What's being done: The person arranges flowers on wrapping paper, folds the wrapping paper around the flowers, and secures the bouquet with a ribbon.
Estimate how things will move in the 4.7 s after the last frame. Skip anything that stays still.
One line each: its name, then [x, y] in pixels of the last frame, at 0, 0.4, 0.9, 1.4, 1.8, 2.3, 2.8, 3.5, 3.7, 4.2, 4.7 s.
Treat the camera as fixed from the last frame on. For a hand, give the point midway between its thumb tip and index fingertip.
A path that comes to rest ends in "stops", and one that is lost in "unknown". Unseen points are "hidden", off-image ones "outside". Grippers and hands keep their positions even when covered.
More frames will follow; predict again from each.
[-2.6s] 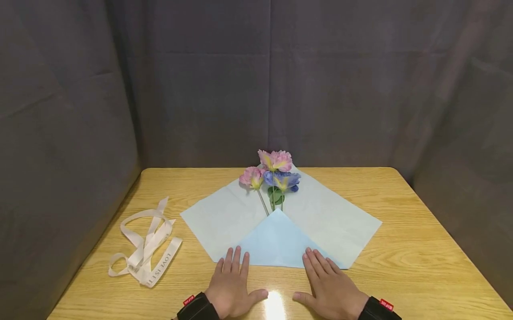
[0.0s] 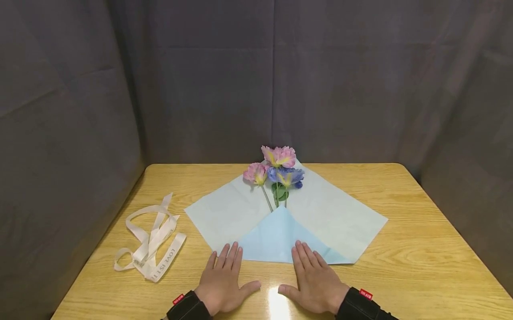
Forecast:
light blue wrapping paper: [285, 219] [285, 219] [285, 219] [287, 218] [292, 217] [297, 215] stops
left hand: [252, 258] [236, 255] [237, 246] [254, 240] [271, 235] [293, 231] [286, 249] [275, 247] [273, 246] [268, 238] [268, 238]

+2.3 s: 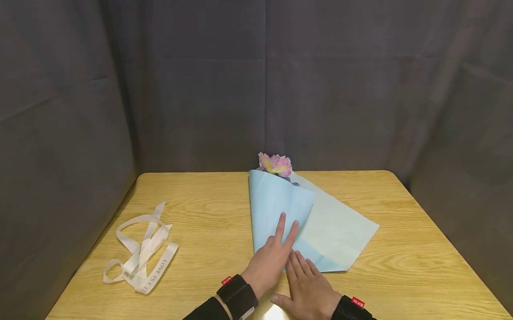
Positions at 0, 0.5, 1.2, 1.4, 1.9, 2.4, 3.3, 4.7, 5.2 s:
left hand: [286, 238] [279, 257] [269, 255] [267, 253] [262, 245] [262, 245] [257, 234] [251, 204] [250, 200]
right hand: [278, 269] [278, 269] [287, 261] [271, 272] [267, 274] [263, 273] [262, 277] [263, 278] [264, 281]

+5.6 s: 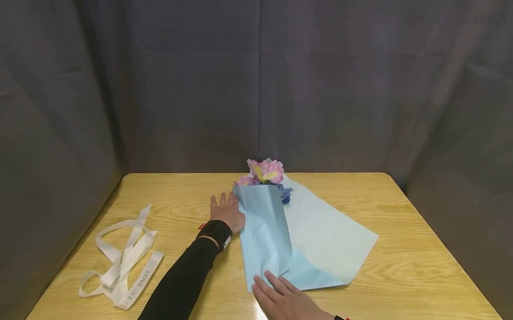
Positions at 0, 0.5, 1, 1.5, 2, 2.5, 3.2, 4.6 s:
left hand: [240, 201] [239, 194] [238, 192] [239, 200] [243, 222] [243, 225] [245, 236] [254, 254]
right hand: [256, 298] [256, 297] [255, 297] [256, 297] [255, 303] [254, 301] [255, 304] [267, 287]

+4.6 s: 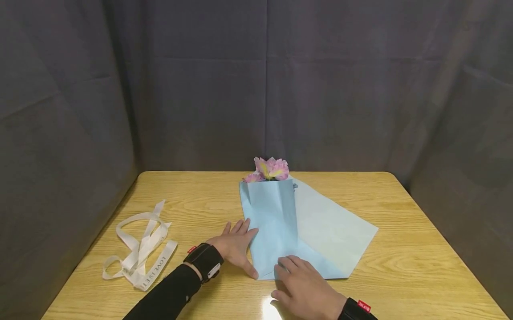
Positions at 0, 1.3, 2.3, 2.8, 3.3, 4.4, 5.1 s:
left hand: [260, 245] [284, 243] [281, 245] [282, 246] [281, 246] [281, 249] [278, 246]
right hand: [273, 275] [309, 282] [300, 252] [289, 269] [280, 267] [300, 259] [305, 284]

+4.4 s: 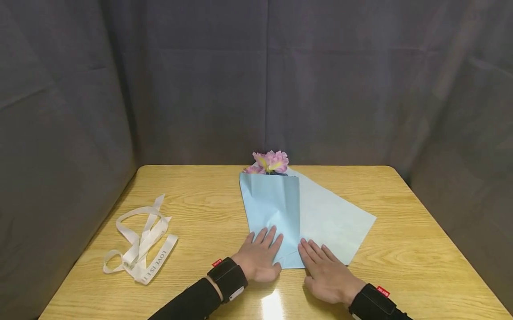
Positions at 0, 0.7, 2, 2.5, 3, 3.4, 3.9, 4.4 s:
light blue wrapping paper: [287, 220] [287, 218] [285, 213] [271, 211] [269, 207] [271, 208] [261, 206] [262, 207]
left hand: [282, 243] [279, 240] [278, 241] [275, 242] [276, 239] [275, 243] [270, 248] [269, 240]
right hand: [301, 253] [306, 277] [292, 237] [278, 231] [274, 230] [271, 219] [260, 234] [262, 238]

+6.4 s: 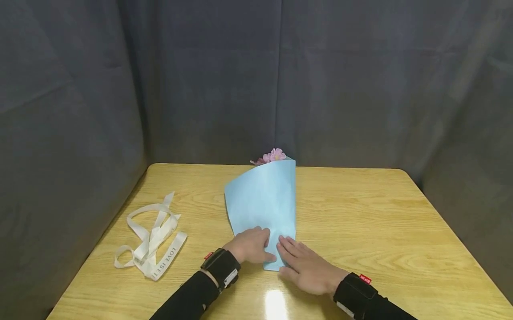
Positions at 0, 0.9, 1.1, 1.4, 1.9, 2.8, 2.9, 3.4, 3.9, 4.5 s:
light blue wrapping paper: [269, 209] [270, 211] [270, 212] [269, 212] [270, 213] [272, 213] [272, 215] [273, 217] stops
left hand: [270, 247] [275, 237] stops
right hand: [278, 248] [283, 232] [284, 231] [285, 224] [290, 210] [294, 194] [295, 192] [296, 183] stops

